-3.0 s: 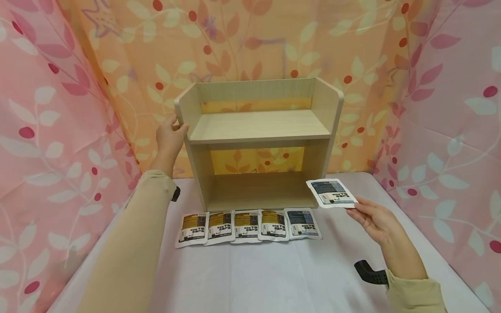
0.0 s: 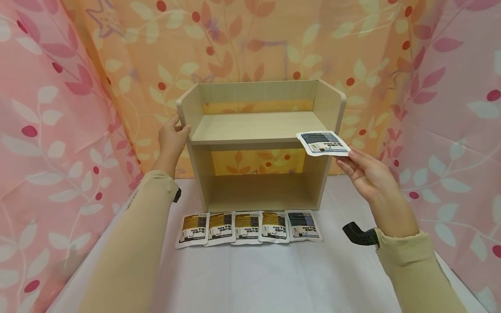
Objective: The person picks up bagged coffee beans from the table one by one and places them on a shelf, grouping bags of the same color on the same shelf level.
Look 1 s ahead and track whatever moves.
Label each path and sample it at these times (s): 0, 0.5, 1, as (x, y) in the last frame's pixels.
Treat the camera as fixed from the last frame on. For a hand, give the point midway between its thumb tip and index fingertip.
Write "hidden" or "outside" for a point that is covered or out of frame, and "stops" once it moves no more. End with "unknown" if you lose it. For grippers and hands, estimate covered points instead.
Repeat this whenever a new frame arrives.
blue and white coffee bag: (323, 143) (317, 133) (314, 132)
right hand: (348, 148) (341, 137) (334, 132)

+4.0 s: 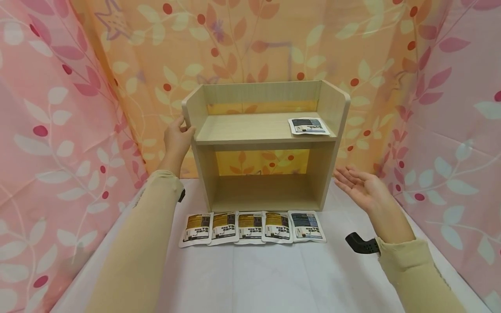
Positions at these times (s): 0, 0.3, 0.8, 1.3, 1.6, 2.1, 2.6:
right hand: (347, 165) (349, 173) (354, 186) (351, 202) (349, 208) (343, 217) (341, 229)

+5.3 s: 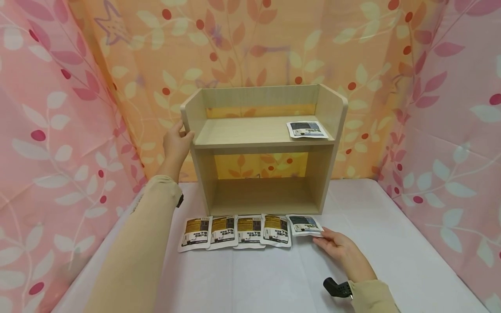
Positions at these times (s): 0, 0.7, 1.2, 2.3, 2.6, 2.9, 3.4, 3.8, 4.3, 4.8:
blue and white coffee bag: (305, 225) (307, 222) (306, 218) (301, 200) (300, 197) (298, 190) (296, 181) (295, 171) (292, 165) (292, 157)
right hand: (319, 231) (323, 229) (323, 226) (321, 205) (321, 202) (320, 196) (319, 186) (318, 177) (317, 170) (314, 162)

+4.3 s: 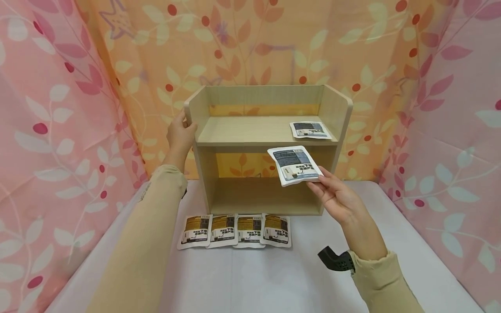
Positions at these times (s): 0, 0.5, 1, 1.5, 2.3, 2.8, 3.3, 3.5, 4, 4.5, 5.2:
blue and white coffee bag: (295, 165) (295, 157) (289, 151) (283, 145) (273, 141) (270, 135) (267, 132) (265, 130) (263, 128) (261, 128) hidden
right hand: (319, 170) (317, 163) (312, 156) (304, 149) (290, 144) (285, 139) (286, 135) (285, 134) (284, 131) (282, 129) unknown

